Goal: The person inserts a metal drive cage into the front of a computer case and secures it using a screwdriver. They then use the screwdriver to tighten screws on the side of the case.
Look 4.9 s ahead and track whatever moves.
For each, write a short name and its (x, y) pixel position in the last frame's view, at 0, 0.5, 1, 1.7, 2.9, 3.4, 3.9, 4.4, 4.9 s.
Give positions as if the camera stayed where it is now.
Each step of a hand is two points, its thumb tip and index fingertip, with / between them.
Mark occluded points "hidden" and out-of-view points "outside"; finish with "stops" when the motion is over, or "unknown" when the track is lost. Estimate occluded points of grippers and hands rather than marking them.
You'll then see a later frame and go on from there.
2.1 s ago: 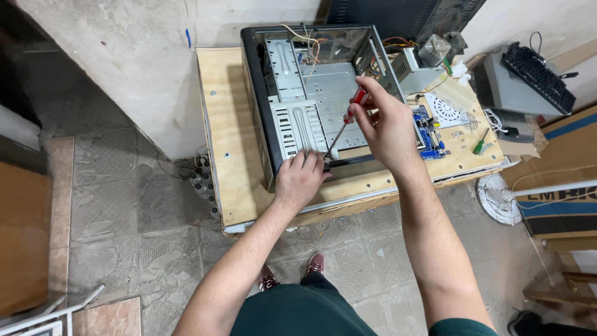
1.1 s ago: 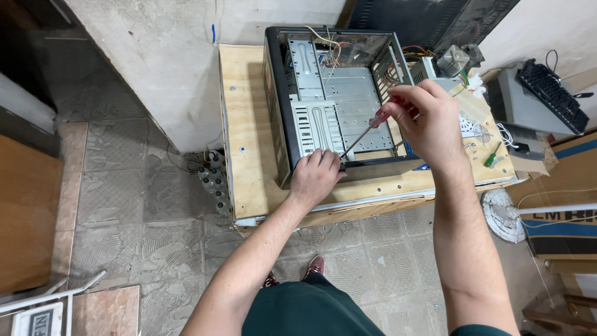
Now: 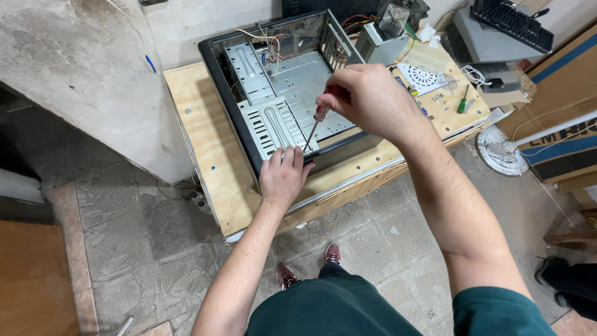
red-handled screwdriver: (319, 117) (318, 117) (317, 116) (316, 112) (311, 113) (307, 117) (307, 118) (312, 113) (312, 115)
left hand: (313, 163)/(298, 149) (312, 162)/(297, 148) (311, 154)/(301, 141) (312, 145)/(309, 146) (307, 143)/(307, 147) (323, 96)/(323, 85) (332, 97)/(327, 86) (328, 86)/(333, 77) (322, 86)/(333, 77)
right hand: (326, 98)/(326, 91) (321, 94)/(333, 96) (312, 94)/(330, 89) (319, 94)/(323, 84) (307, 107)/(312, 88) (304, 129)/(305, 128) (302, 142)/(304, 139) (301, 142)/(300, 135) (302, 146)/(301, 141)

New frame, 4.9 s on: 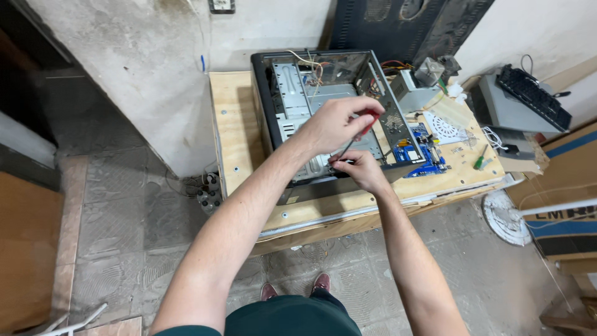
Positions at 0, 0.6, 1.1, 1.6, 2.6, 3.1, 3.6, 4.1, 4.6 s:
left hand: (371, 115)/(383, 109) (378, 118)/(379, 109) (372, 110)/(380, 107) (372, 112)/(380, 109) (371, 119)/(378, 111) (371, 119)/(377, 111) (372, 120)/(380, 110) (365, 130)/(370, 102) (342, 161)/(340, 160)
right hand: (330, 166)/(330, 161) (330, 166)/(327, 161) (328, 166)/(329, 161) (327, 168)/(329, 162) (328, 169)/(329, 162) (327, 169)/(330, 164) (328, 169)/(330, 163) (376, 127)/(386, 95) (364, 118)/(362, 112)

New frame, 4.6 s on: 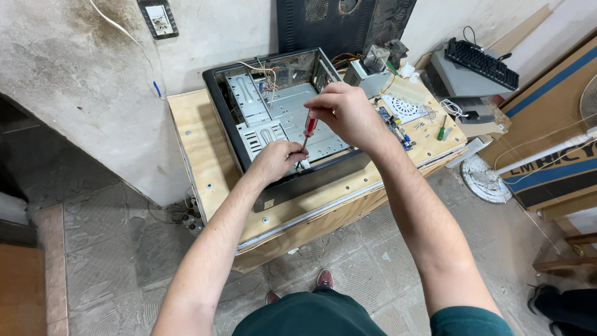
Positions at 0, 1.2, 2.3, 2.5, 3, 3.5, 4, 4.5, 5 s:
left hand: (305, 156)/(303, 155) (300, 170)/(307, 158) (296, 173)/(304, 162) (294, 173)/(303, 161) (289, 176)/(302, 161) (289, 176)/(301, 162) (308, 160)/(302, 153) (309, 164)/(303, 159) (309, 166)/(307, 163)
right hand: (311, 111)/(307, 106) (313, 114)/(311, 102) (321, 114)/(310, 103) (314, 114)/(307, 103) (306, 115)/(311, 106) (305, 116)/(309, 111) (307, 117)/(305, 108) (303, 119)/(299, 107) (303, 125)/(294, 109)

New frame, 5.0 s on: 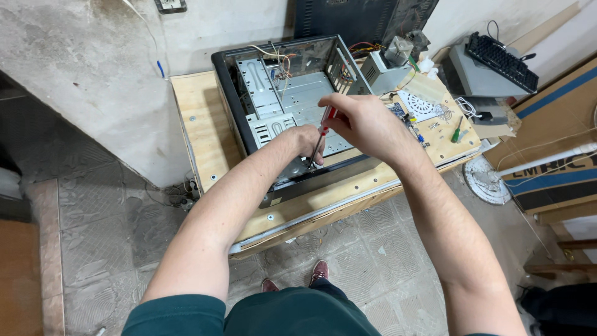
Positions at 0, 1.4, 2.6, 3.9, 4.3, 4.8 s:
right hand: (329, 123)/(320, 105) (336, 116)/(331, 106) (330, 122)/(332, 113) (321, 112)/(312, 121) (320, 90)/(318, 111) (330, 88)/(326, 110)

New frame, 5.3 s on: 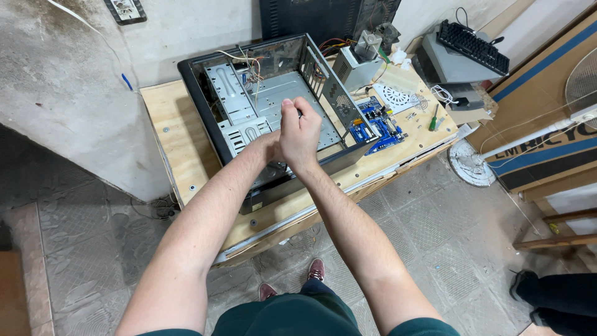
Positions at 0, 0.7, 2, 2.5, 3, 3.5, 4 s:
red-handled screwdriver: (292, 142) (293, 148) (353, 120) (355, 124) (321, 105) (322, 114) (337, 99)
left hand: (270, 182)/(271, 181) (273, 195)/(276, 194) (278, 149)/(269, 140) (276, 148)/(267, 141) (274, 150)/(267, 141) (276, 150)/(267, 142) (279, 148)/(269, 139)
right hand: (291, 102)/(284, 121) (294, 105)/(287, 127) (365, 68)/(356, 78) (387, 76)/(373, 95) (340, 117)/(354, 120) (344, 118)/(336, 115) (353, 115)/(344, 125)

